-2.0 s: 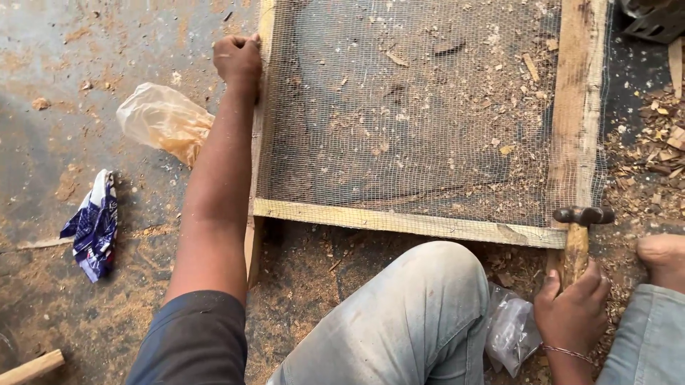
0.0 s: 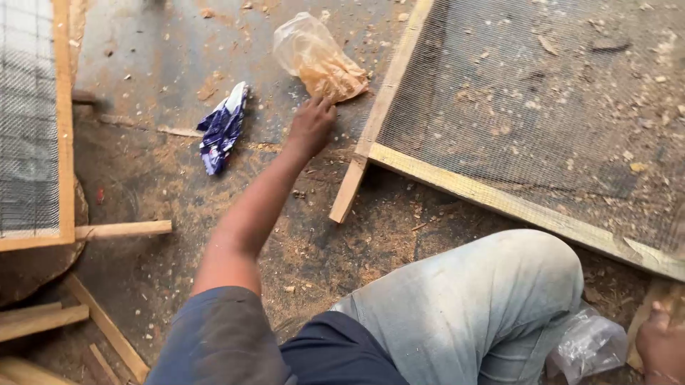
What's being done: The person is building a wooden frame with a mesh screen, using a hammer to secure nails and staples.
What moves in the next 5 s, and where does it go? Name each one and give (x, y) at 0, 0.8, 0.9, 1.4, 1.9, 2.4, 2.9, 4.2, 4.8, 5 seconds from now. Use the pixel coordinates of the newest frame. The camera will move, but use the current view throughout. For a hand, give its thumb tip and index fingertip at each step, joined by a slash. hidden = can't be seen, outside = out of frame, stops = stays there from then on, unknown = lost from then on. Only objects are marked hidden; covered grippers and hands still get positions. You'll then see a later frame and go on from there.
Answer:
hammer with wooden handle: (676, 305) (683, 290) (684, 288) (681, 285) (681, 286) (683, 286) outside (407, 125) stops
left hand: (328, 117)/(330, 114) (423, 193)/(440, 185) (422, 177)/(431, 180) (374, 110)/(376, 105) (386, 104)/(382, 109) (390, 105)/(384, 112) (390, 116)/(385, 121) (374, 114)/(370, 107) stops
right hand: (658, 316)/(666, 326) (644, 317)/outside (647, 318)/outside (641, 314)/outside (643, 309)/outside (645, 314)/outside (646, 319)/outside (392, 152)/(411, 128) (387, 153)/(412, 133) (390, 151)/(409, 126)

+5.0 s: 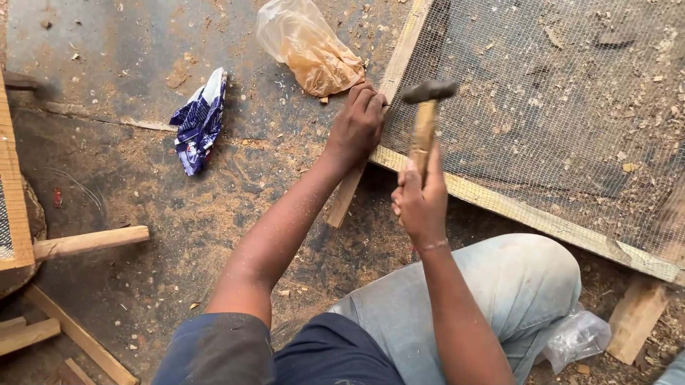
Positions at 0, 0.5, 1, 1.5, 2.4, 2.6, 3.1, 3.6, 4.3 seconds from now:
hammer with wooden handle: (424, 130) (433, 131) (439, 124) (411, 134) (421, 134) (442, 128) (442, 127) (416, 119) (456, 136)
left hand: (383, 110)/(380, 96) (384, 107)/(379, 95) (362, 152)/(347, 127) (365, 151)/(352, 128) (366, 152)/(355, 132) stops
right hand: (410, 164)/(429, 132) (417, 159)/(429, 134) (427, 147)/(440, 124) (396, 159)/(410, 136) (406, 162)/(419, 144) (438, 152)/(440, 133) (425, 151)/(438, 125) (406, 151)/(431, 124) (433, 166)/(471, 134)

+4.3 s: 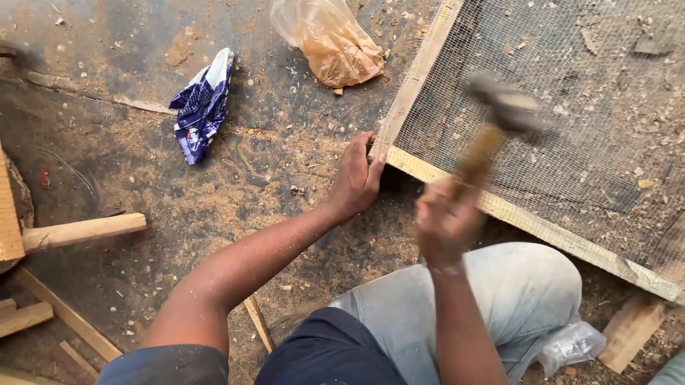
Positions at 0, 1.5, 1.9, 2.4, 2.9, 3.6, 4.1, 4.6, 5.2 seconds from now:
hammer with wooden handle: (482, 152) (483, 255) (502, 339) (494, 337) (484, 347) (493, 384) stops
clear plastic bag of nails: (572, 345) (572, 345) (572, 345) (572, 345) (572, 345) (572, 345) (552, 338) (547, 325) (540, 312)
left hand: (380, 154)/(366, 132) (395, 165)/(369, 128) (472, 192)/(465, 130) (472, 192)/(473, 130) (506, 202)/(504, 139) (473, 208)/(500, 167) (405, 230)/(423, 210) (414, 233)/(425, 212) (391, 249)/(402, 231)
right hand: (457, 183)/(498, 151) (464, 289)/(465, 280) (479, 364)/(483, 363) (473, 365)/(478, 366) outside/(482, 379) (567, 379)/(573, 365) (576, 362)/(567, 356) (554, 339)/(549, 343) (531, 325)/(539, 318)

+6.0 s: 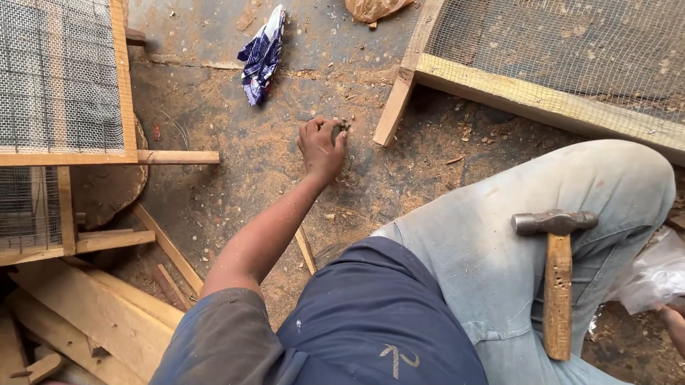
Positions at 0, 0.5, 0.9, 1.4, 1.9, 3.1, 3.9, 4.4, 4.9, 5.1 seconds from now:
clear plastic bag of nails: (653, 274) (654, 277) (644, 272) (635, 273) stops
left hand: (343, 134)/(336, 125) (348, 128)/(345, 123) (403, 129)/(418, 123) (479, 229)/(494, 215) (462, 180)/(477, 150) (405, 103)/(376, 62) (399, 109)/(378, 76) stops
right hand: (652, 302)/(644, 305) (654, 302)/(644, 320) (638, 300)/(663, 294) (638, 308)/(663, 291) (638, 303)/(659, 284) (647, 308)/(665, 290) (638, 311)/(662, 294) (648, 305)/(669, 286) (645, 305)/(666, 285) (642, 303)/(663, 283)

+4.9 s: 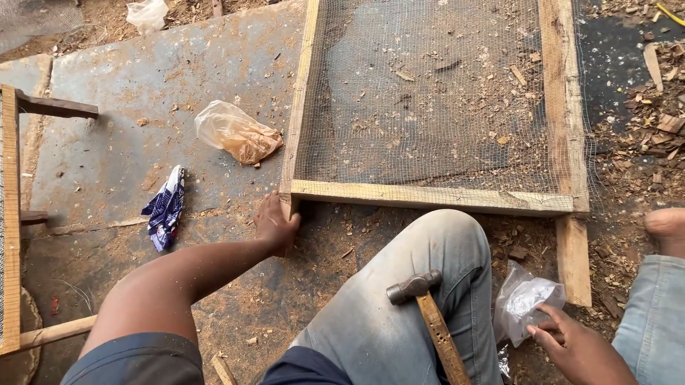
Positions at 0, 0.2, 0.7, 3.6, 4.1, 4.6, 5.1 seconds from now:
left hand: (296, 215)/(274, 193) (296, 216)/(274, 193) (297, 214)/(275, 191) (308, 208)/(295, 184) (320, 212)/(296, 195) (322, 214)/(304, 207) (320, 215)/(302, 206)
right hand: (533, 331)/(542, 307) (531, 330)/(540, 307) (532, 330)/(542, 309) (574, 348)/(584, 332) (580, 344)/(594, 319) stops

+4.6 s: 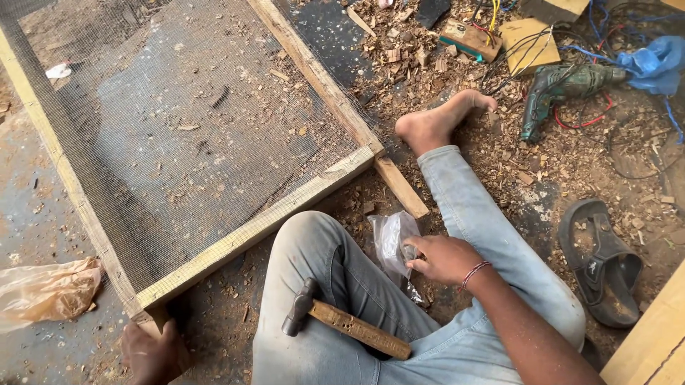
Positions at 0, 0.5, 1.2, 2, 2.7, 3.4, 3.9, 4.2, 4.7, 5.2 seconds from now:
left hand: (173, 324)/(148, 333) (171, 326)/(145, 333) (162, 337)/(118, 338) (166, 343)/(125, 341) (166, 341)/(121, 341) (169, 343)/(127, 341) (171, 344)/(126, 344) (170, 345)/(124, 344) (163, 353)/(118, 354) (57, 349)/outside
right hand: (409, 266)/(408, 243) (409, 266)/(407, 243) (411, 270)/(404, 248) (420, 267)/(416, 246) (418, 269)/(412, 248) (414, 265)/(402, 248) (403, 267)/(399, 259) (403, 265)/(404, 258) (408, 261)/(404, 253) (416, 264)/(409, 257)

